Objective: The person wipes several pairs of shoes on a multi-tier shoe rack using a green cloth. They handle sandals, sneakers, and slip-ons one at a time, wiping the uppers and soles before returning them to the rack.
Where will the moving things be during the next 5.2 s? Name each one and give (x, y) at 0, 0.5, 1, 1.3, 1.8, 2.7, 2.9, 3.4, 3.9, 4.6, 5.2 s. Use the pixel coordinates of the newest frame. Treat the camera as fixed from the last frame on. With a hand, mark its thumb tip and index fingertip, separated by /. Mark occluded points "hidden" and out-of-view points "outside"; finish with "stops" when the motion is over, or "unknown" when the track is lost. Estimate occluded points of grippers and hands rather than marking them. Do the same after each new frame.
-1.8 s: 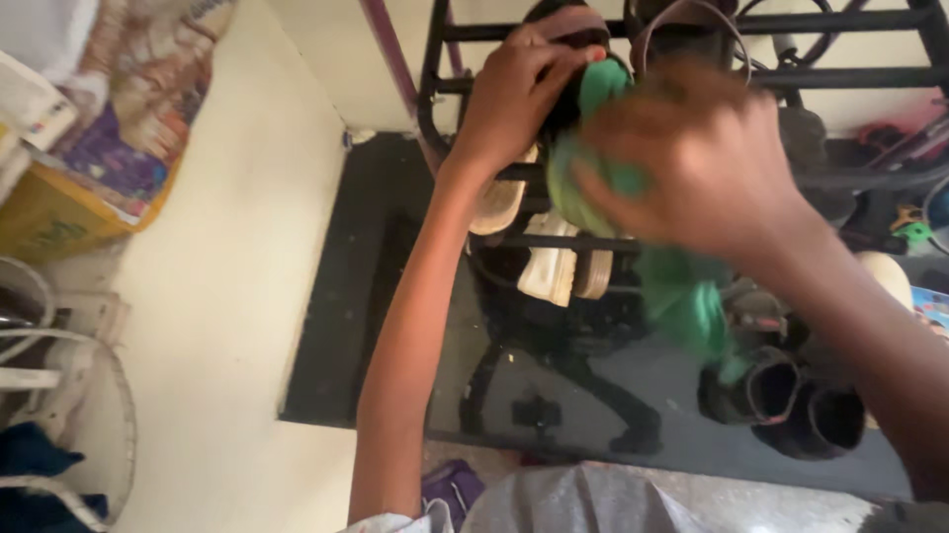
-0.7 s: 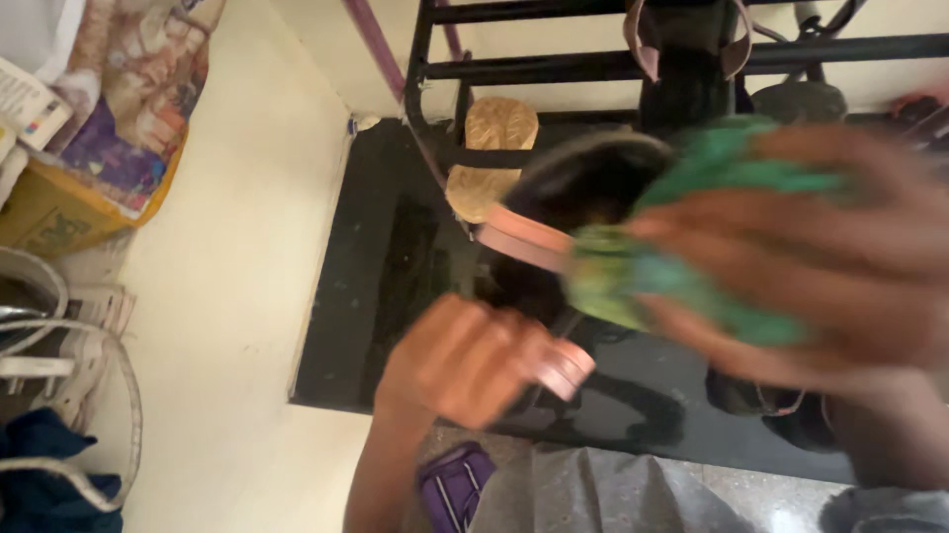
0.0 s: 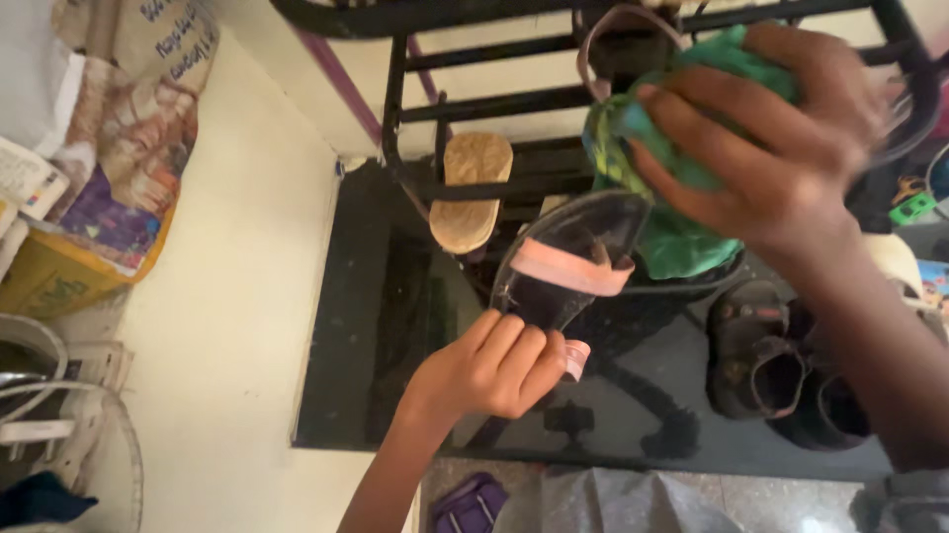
green cloth: (682, 155) (695, 161) (612, 206) (717, 241) (668, 116) (660, 250) (670, 130) (595, 164) (674, 200) (870, 320) (858, 77)
black sandal with pink straps: (549, 289) (560, 232) (528, 229) (492, 234) (498, 251) (516, 259) (565, 249) (536, 179) (537, 234) (508, 145) (520, 126)
black sandal with pink straps: (630, 52) (630, 52) (630, 52) (630, 52) (630, 52) (630, 52) (630, 52) (630, 52) (630, 52) (630, 52) (737, 139)
left hand: (578, 338)/(538, 337) (575, 277)/(541, 274) (543, 295)/(515, 285) (493, 297)/(483, 288) (516, 293)/(506, 284) (501, 297)/(494, 294) (580, 303)/(548, 301) (560, 284)/(532, 271) (489, 262)/(493, 248) (485, 100)/(489, 79) (611, 105)/(620, 81)
right hand: (622, 120)/(640, 93) (665, 228)/(639, 222) (602, 286)/(571, 269) (702, 317)/(639, 316) (595, 171)/(605, 160) (665, 302)/(665, 265) (593, 182)/(589, 159) (551, 246)/(540, 221) (677, 313)/(645, 287) outside (766, 114)/(812, 71)

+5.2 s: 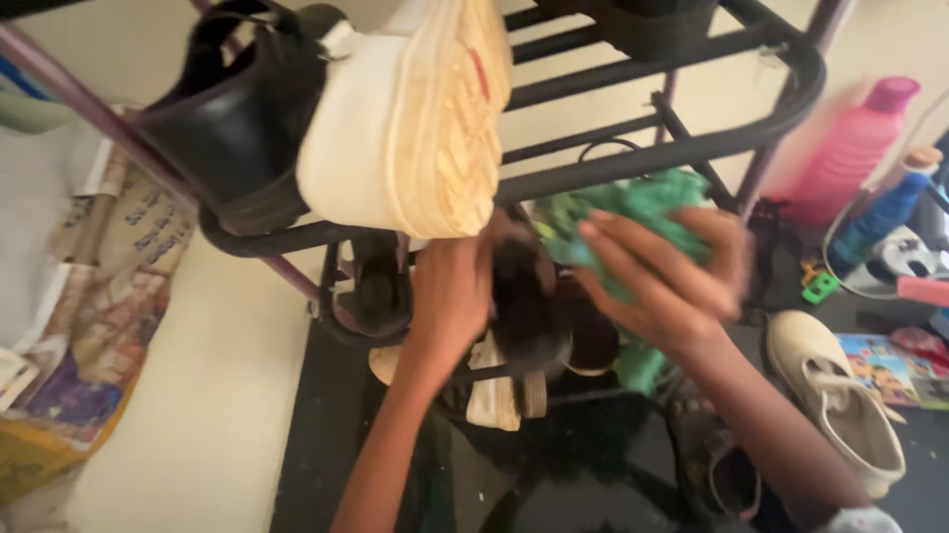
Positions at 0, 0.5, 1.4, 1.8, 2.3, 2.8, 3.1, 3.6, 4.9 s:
green cloth: (630, 222) (591, 303) (566, 295) (690, 272) (691, 279) (667, 325) (664, 320) (746, 429) (689, 254)
black sandal with pink straps: (525, 289) (486, 311) (510, 299) (572, 289) (548, 252) (570, 244) (577, 245) (627, 358) (453, 253)
left hand: (491, 240)/(496, 220) (527, 403)/(500, 379) (567, 407)/(526, 394) (577, 382)/(542, 375) (541, 324)/(524, 325) (569, 309)/(560, 320) (566, 304)/(559, 322) (601, 432)/(571, 447) (446, 186)/(442, 181)
right hand: (581, 250)/(593, 223) (537, 366)/(519, 350) (559, 358)/(525, 337) (624, 329)/(608, 312) (677, 331)/(651, 303) (638, 421)/(613, 396) (632, 398)/(609, 381) (743, 469)/(705, 472) (670, 292)/(662, 280)

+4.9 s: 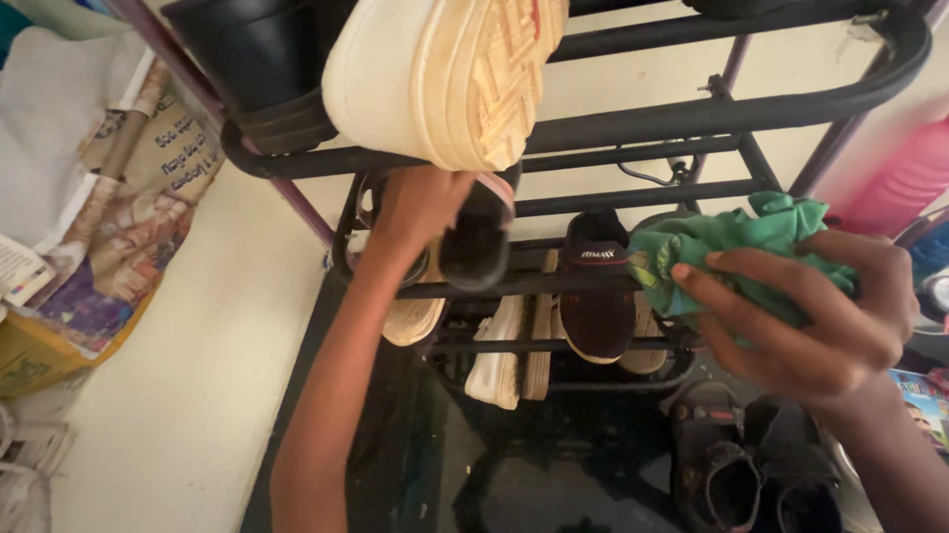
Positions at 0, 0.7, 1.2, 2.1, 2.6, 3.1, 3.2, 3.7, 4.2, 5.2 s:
green cloth: (727, 252) (761, 257) (772, 261) (621, 272) (693, 312) (616, 321) (643, 348) outside outside (658, 378)
black sandal with pink straps: (477, 225) (456, 231) (431, 229) stops
cream strap shoe: (870, 422) (870, 422) (870, 422) (870, 422) (870, 422) (870, 422) (870, 422) (822, 437) (864, 434) (608, 483)
left hand: (478, 158)/(475, 153) (417, 164)/(406, 157) (415, 157)/(398, 148) (551, 418)/(544, 414) (591, 295)/(590, 226) (583, 378)/(588, 322) (617, 412)/(626, 355) (844, 478)/(820, 439) (875, 494)/(856, 467) (566, 527)/(554, 501)
right hand: (700, 290)/(693, 276) (745, 306)/(730, 286) (760, 308)/(745, 282) (592, 252)/(577, 223) (551, 282)/(562, 249) (568, 371)/(571, 347) (626, 415)/(629, 399) outside outside (673, 426)/(692, 397)

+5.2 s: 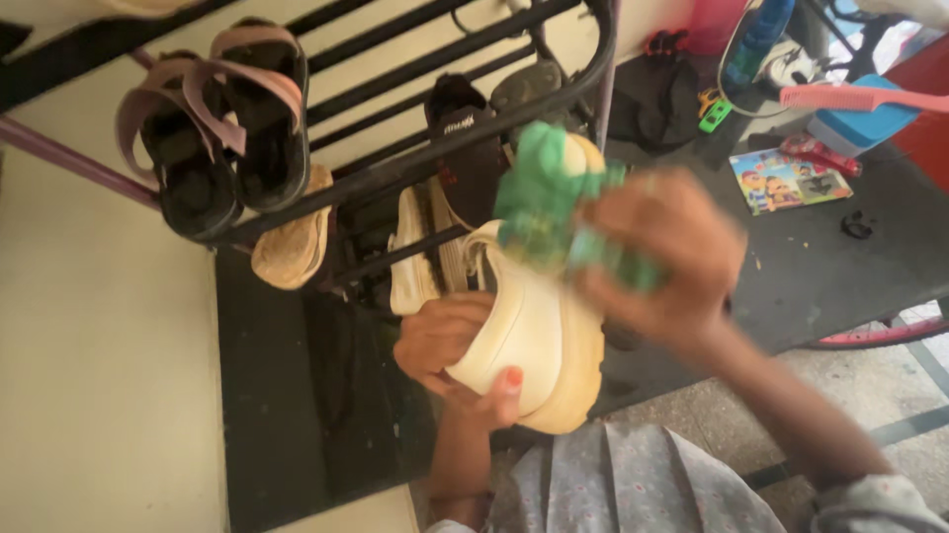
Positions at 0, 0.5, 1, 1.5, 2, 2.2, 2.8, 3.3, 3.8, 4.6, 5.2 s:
green cloth: (564, 207) (601, 298) (652, 167) (657, 141) (581, 202) (614, 99) (521, 256) (691, 104) (863, 246) (679, 297) (659, 273)
cream strap shoe: (534, 311) (556, 340) (522, 340) (601, 381) (602, 337) (606, 328) (584, 352) (576, 321) (605, 267) (570, 262) (593, 267)
left hand: (518, 375)/(504, 360) (503, 390)/(495, 388) (507, 426)/(481, 419) outside/(483, 530) (611, 474)/(601, 474) (613, 497)/(601, 492) (618, 463)/(602, 462) (643, 456)/(629, 451) (525, 255)/(535, 209) (451, 254)/(480, 223) (417, 281)/(447, 215)
right hand: (591, 248)/(598, 211) (678, 300)/(639, 276) (659, 191)/(686, 151) (647, 115)/(668, 79) (595, 286)/(591, 254) (623, 105)/(632, 81) (536, 315)/(518, 300) (698, 117)/(702, 87) (855, 322)/outside (652, 343)/(667, 316) (617, 336)/(623, 324)

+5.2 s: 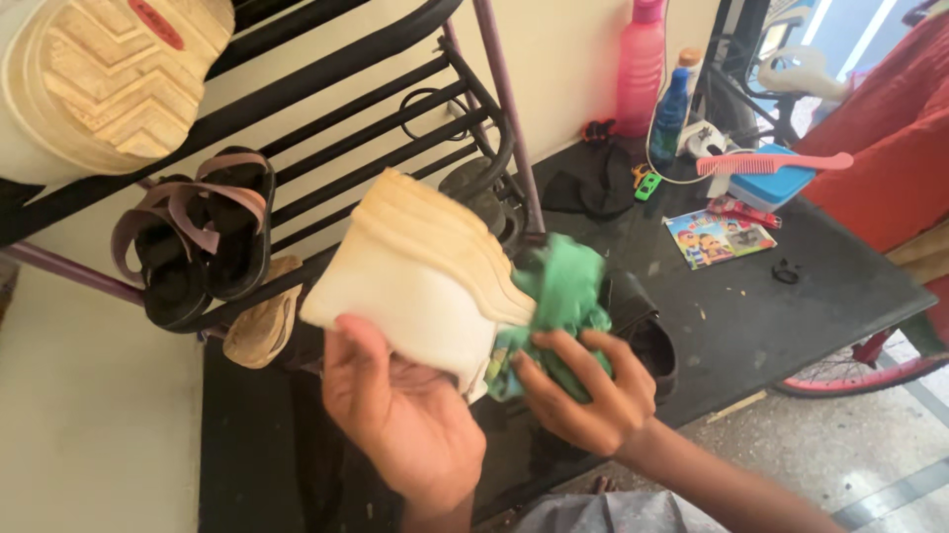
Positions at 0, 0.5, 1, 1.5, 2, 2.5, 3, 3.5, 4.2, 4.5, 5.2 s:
green cloth: (556, 311) (609, 336) (598, 347) (580, 385) (621, 481) (561, 458) (631, 409) (715, 360) (634, 330) (571, 250) (557, 166)
cream strap shoe: (423, 289) (480, 280) (409, 314) (444, 338) (457, 374) (478, 337) (435, 371) (451, 429) (437, 213) (428, 145) (444, 72)
left hand: (335, 319)/(365, 272) (416, 323)/(450, 289) (300, 383)/(333, 318) (367, 403)/(403, 342) (301, 413)/(322, 357) (351, 335)/(364, 302) (290, 371)/(311, 335) (421, 457)/(398, 444) (523, 309)/(472, 317) (466, 171)/(446, 176) (472, 86)/(461, 85)
right hand: (533, 369)/(528, 355) (588, 396)/(593, 367) (585, 378)/(575, 372) (539, 418)/(518, 433) (575, 386)/(567, 359) (601, 347)/(563, 341) (661, 332)/(619, 330) (787, 341)/(746, 316) (708, 351)/(689, 314) (581, 263)/(598, 231) (492, 160)/(470, 43)

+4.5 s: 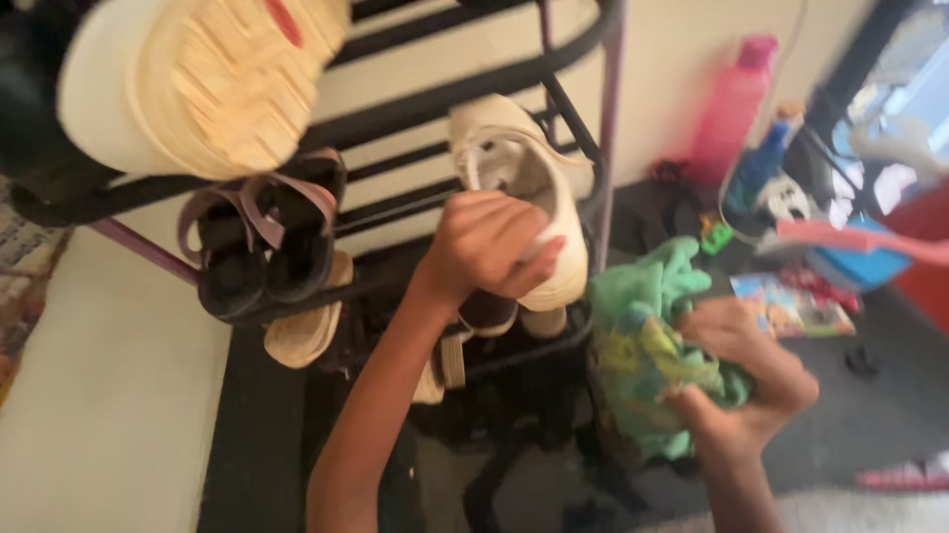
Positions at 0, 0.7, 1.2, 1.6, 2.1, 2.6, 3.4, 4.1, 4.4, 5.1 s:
green cloth: (652, 348) (653, 244) (661, 242) (669, 224) (664, 226) (719, 129) (599, 308) (578, 269) (460, 309) (527, 278)
cream strap shoe: (519, 192) (550, 112) (588, 100) (548, 98) (568, 124) stops
cream strap shoe: (200, 81) (200, 81) (200, 81) (200, 81) (233, 34) (442, 66) (528, 395) (553, 427) (527, 413) (465, 365)
left hand: (554, 232)/(530, 230) (577, 135)/(565, 130) (592, 133)/(579, 130) (605, 136)/(586, 121) (151, 116)/(126, 116) outside outside outside outside (513, 523)/outside
right hand: (664, 369)/(688, 333) (580, 219)/(588, 90) (594, 212)/(617, 126) (603, 204)/(614, 123) (634, 226)/(653, 143) (705, 165)/(715, 100) (538, 270)/(548, 250) (518, 243)/(522, 236) (484, 367)/(486, 353) (514, 278)/(520, 223)

